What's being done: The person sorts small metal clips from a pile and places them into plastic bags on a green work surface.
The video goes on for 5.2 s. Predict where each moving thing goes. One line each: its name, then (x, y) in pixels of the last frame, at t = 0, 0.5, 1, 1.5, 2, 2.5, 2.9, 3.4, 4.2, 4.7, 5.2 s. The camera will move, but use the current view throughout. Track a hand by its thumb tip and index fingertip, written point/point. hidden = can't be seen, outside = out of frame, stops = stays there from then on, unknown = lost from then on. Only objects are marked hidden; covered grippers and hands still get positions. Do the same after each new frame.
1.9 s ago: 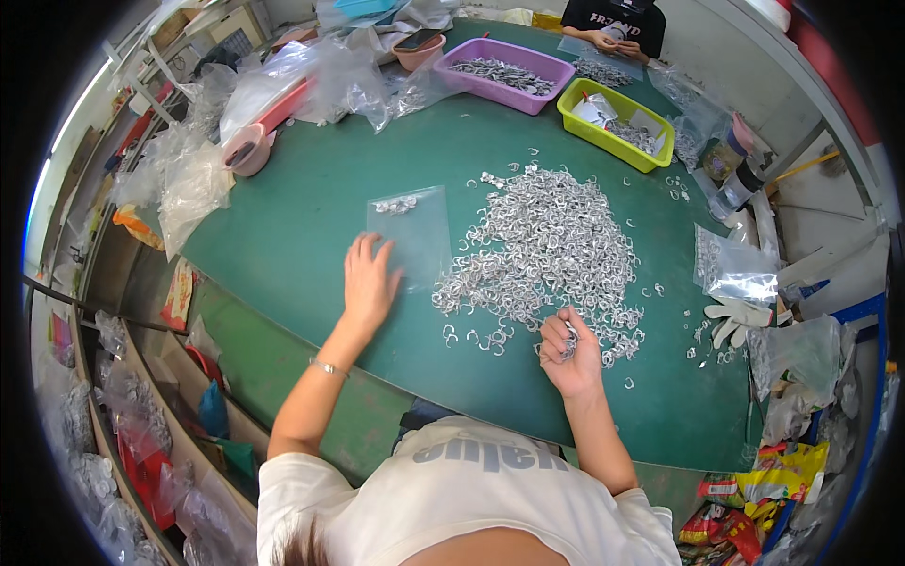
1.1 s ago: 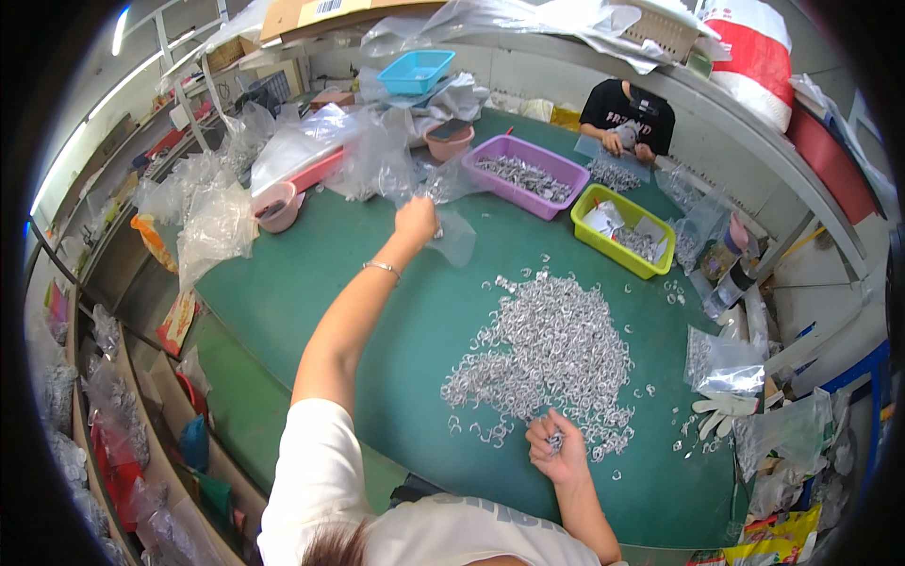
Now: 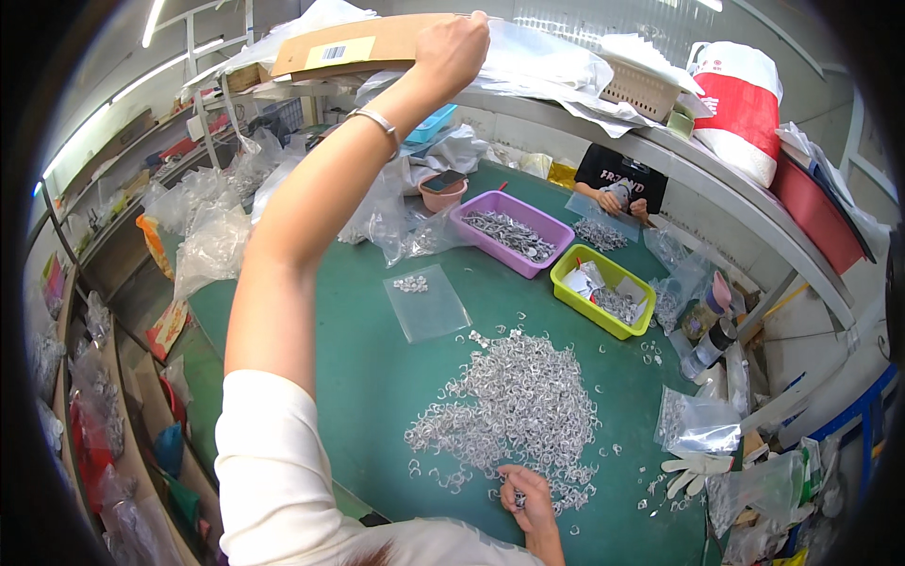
large clear plastic bag: (530, 59) (501, 57) (483, 81) (458, 117) (423, 173) (380, 428) (373, 397) (367, 388) (384, 403) (362, 347) (330, 348)
small bunch of metal clips: (519, 499) (520, 499) (512, 508) (506, 506) (507, 498) (440, 464) hidden hidden (412, 438) (352, 330) (351, 355)
left hand: (487, 32)/(472, 34) (538, 82)/(544, 76) (521, 64)/(513, 58) (541, 44)/(530, 42) (328, 141)/(331, 144) (372, 386)/(388, 385) (311, 322)/(311, 319) (393, 447)/(370, 413) (332, 410)/(329, 405) (292, 338)/(291, 333) (295, 285)/(290, 282)
right hand: (512, 474)/(499, 468) (514, 478)/(501, 468) (514, 479)/(501, 469) (511, 475)/(498, 467) (501, 467)/(487, 465) (412, 463)/(387, 436) (420, 461)/(421, 472) (380, 412)/(380, 429) (391, 406)/(362, 408) (375, 316)/(376, 312) (411, 447)/(409, 432)

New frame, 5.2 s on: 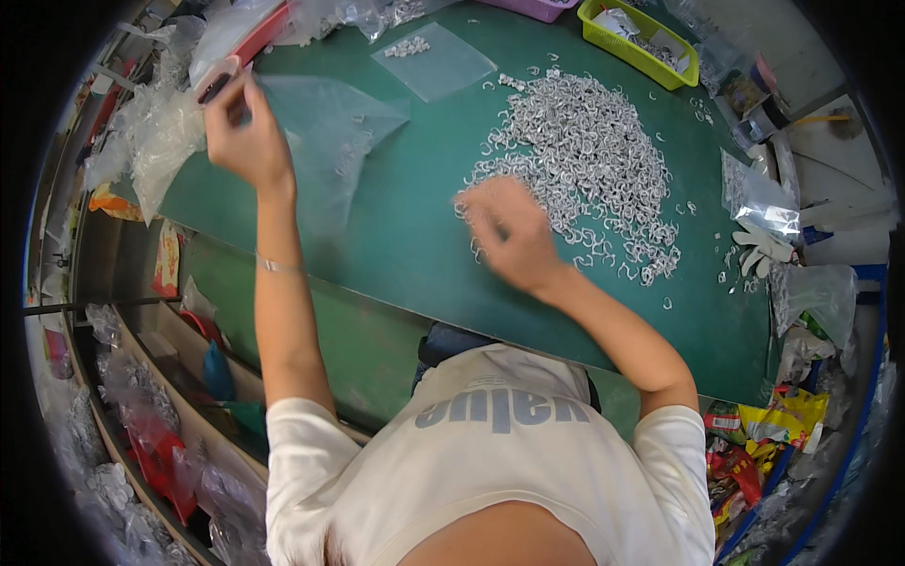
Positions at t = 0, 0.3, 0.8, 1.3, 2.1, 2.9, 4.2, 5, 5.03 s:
large clear plastic bag: (325, 144) (319, 92) (356, 153) stops
small bunch of metal clips: (353, 144) (332, 96) (348, 107) stops
left hand: (253, 80)/(245, 81) (240, 31)/(234, 35) (484, 209)/(495, 168) (502, 215)/(509, 194) (488, 185)/(503, 155) (470, 264)/(491, 248) (485, 290)/(501, 266) (471, 258)/(477, 242) (466, 254)/(472, 239)
right hand: (471, 220)/(464, 201) (502, 212)/(502, 172) (576, 245)/(577, 227) (605, 247)/(611, 229) (552, 293)/(556, 243) (531, 237)/(524, 219) (554, 315)/(555, 281) (553, 307)/(549, 287) (559, 302)/(556, 284)

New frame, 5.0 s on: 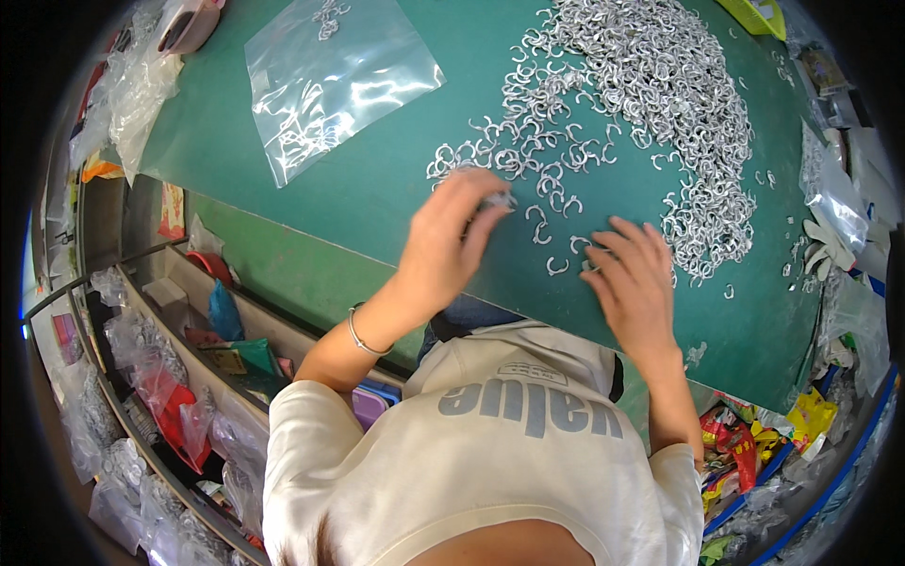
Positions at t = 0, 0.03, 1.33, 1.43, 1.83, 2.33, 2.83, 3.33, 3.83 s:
left hand: (492, 204)/(501, 185) (484, 198)/(494, 179) (482, 179)/(519, 158) (494, 170)/(531, 151) (607, 270)/(647, 251) (618, 279)/(640, 272) (579, 215)/(595, 201) (589, 224)/(620, 219) (560, 239)/(591, 214)
right hand: (594, 275)/(592, 250) (602, 270)/(602, 247) (733, 295)/(753, 281) (693, 271)/(728, 243) (623, 304)/(644, 267) (656, 299)/(678, 268) (673, 290)/(697, 262) (681, 289)/(685, 265) (627, 331)/(650, 284)

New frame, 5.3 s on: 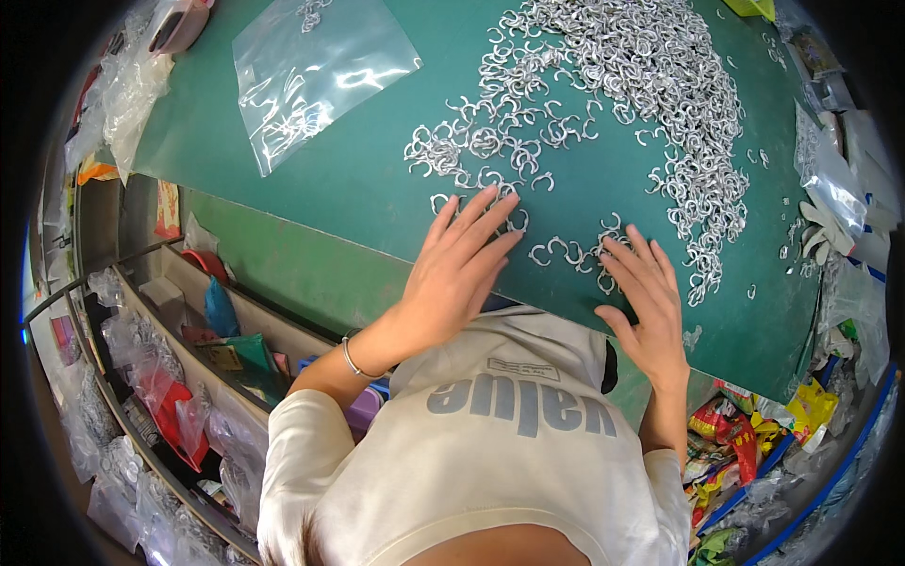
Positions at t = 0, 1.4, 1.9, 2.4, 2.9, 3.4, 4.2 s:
left hand: (489, 275)/(520, 243) (442, 227)/(468, 187) (453, 233)/(480, 192) (448, 220)/(467, 183) (464, 214)/(483, 171) (422, 174)/(428, 135) (554, 296)/(583, 314)
right hand: (598, 309)/(605, 261) (519, 242)/(519, 179) (524, 235)/(514, 170) (510, 221)/(499, 156) (532, 143)/(521, 114) (632, 267)/(641, 268) (588, 331)/(607, 281)

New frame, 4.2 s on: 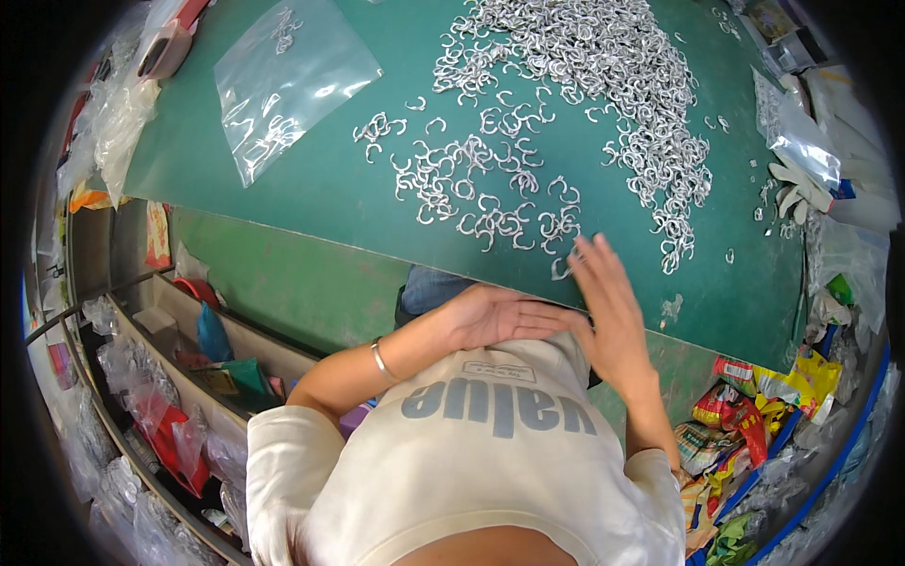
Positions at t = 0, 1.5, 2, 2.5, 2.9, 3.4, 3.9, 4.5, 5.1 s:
handful of metal clips: (544, 233) (487, 294) (496, 302) (492, 312) (499, 297) (518, 291) (517, 280) (500, 276) (515, 306)
left hand: (528, 281)/(560, 298) (486, 257)/(521, 269) (496, 252)/(545, 277) (498, 273)/(547, 295) (502, 247)/(559, 262) (528, 251)/(578, 256) (514, 230)/(578, 243) (502, 237)/(553, 231) (542, 275)/(559, 283)
right hand: (565, 312)/(576, 258) (483, 308)/(474, 251) (547, 276)/(543, 253) (542, 311)/(537, 291) (534, 314)/(538, 295) (582, 278)/(594, 264) (599, 264)/(608, 244) (548, 269)/(544, 246) (613, 259)/(599, 248)

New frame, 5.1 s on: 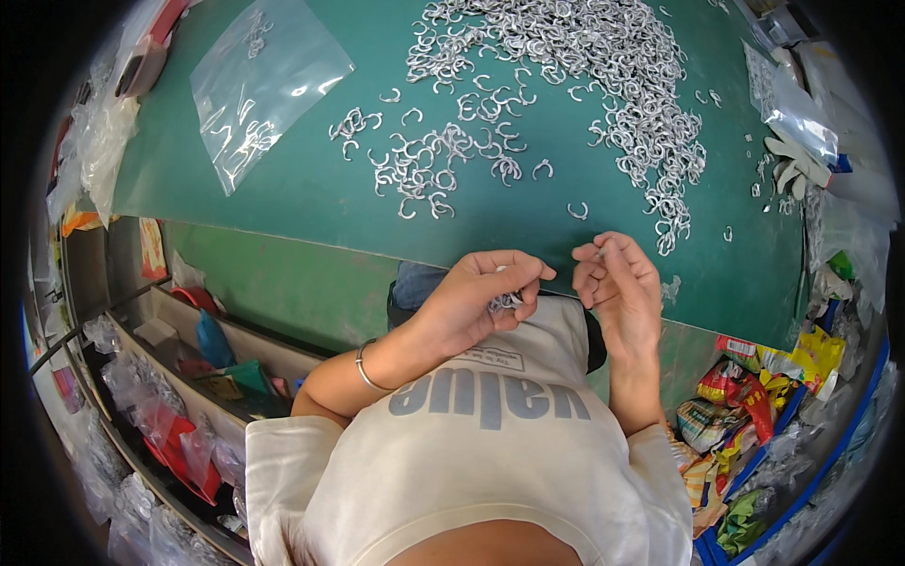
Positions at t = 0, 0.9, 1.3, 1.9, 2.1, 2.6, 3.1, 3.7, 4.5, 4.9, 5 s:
handful of metal clips: (505, 297) (492, 246) (490, 243) (495, 246) (497, 248) (502, 252) (500, 256) (500, 258) (505, 251) stops
C-shaped metal clip: (578, 211) (571, 212) (578, 209) (570, 238) (565, 241) (563, 241) (564, 248) (568, 245) (560, 229) (556, 225) (551, 226)
left hand: (531, 263)/(550, 271) (530, 245)/(535, 245) (529, 240)/(532, 238) (533, 243)/(538, 238) (537, 248)/(540, 241) (543, 255)/(546, 248) (537, 255)/(551, 249) (537, 256)/(553, 253) (543, 244)/(550, 238) stops
right hand: (606, 243)/(590, 232) (578, 226)/(589, 214) (581, 222)/(585, 214) (572, 250)/(583, 224) (566, 253)/(580, 223) (564, 256)/(572, 228) (567, 262)/(575, 236) (568, 259)/(572, 231) (559, 249)/(572, 241) (561, 247)/(566, 240) (559, 248)/(563, 236)

